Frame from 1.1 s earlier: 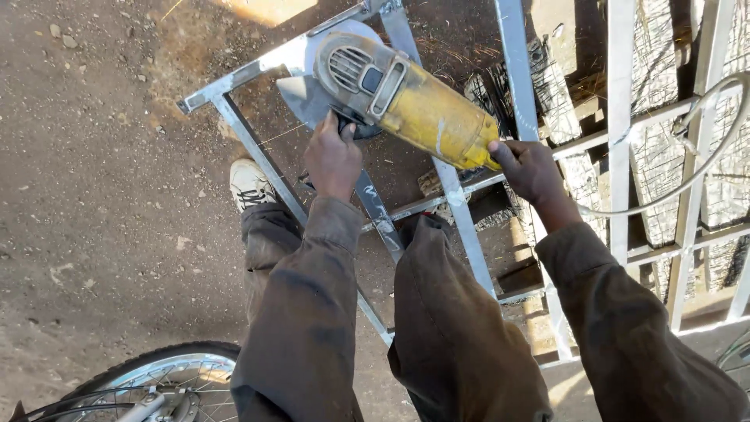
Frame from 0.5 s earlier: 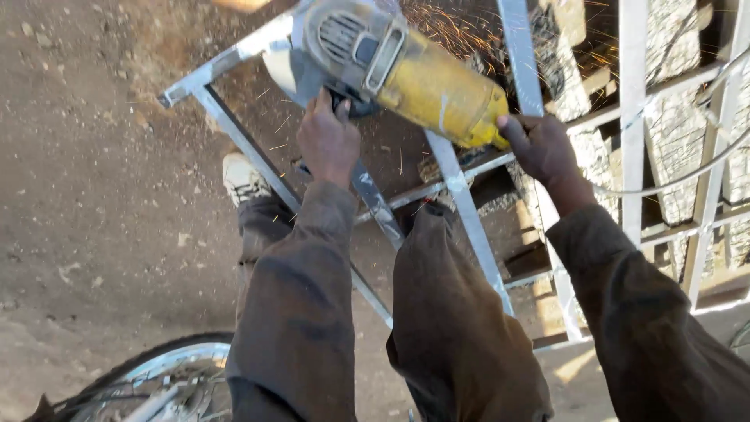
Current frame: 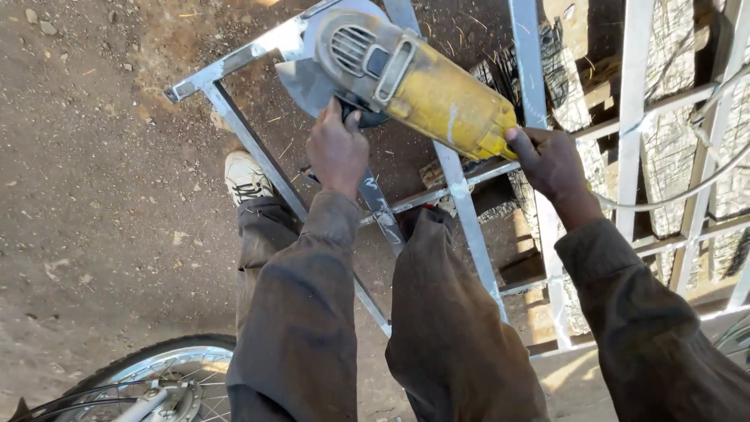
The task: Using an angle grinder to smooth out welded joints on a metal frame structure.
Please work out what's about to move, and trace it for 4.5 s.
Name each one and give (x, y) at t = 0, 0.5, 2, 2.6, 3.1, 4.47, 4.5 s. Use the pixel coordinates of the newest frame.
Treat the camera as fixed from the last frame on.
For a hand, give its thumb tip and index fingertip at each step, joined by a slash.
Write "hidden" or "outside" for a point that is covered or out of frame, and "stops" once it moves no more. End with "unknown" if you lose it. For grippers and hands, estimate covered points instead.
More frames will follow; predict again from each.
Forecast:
yellow angle grinder: (417, 87) (487, 48) (503, 20) (495, 27) (475, 63) (524, 13) (525, 12)
left hand: (357, 115)/(340, 95) (415, 83)/(403, 77) (428, 73)/(407, 60) (422, 80)/(404, 72) (411, 101)/(389, 91) (446, 68)/(424, 55) (446, 68)/(424, 55)
right hand: (503, 128)/(503, 143) (596, 98)/(599, 111) (635, 40)/(645, 59) (629, 52)/(630, 84) (583, 95)/(594, 128) (669, 22)/(700, 60) (669, 22)/(701, 58)

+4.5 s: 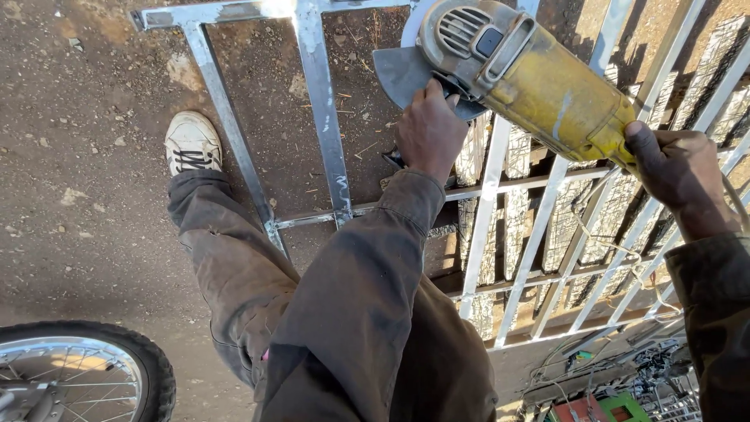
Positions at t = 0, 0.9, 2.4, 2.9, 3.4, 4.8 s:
yellow angle grinder: (530, 76) (508, 92) (502, 98) (490, 133) (508, 136) (494, 99)
left hand: (454, 100)/(434, 81) (444, 101)/(429, 96) (447, 102)/(425, 83) (440, 141)/(416, 125) (459, 153)/(433, 138) (437, 106)/(415, 87)
right hand: (627, 123)/(631, 154) (590, 146)/(581, 171) (560, 158)/(558, 192) (560, 185)/(560, 215) (578, 184)/(581, 214) (553, 154)/(546, 176)

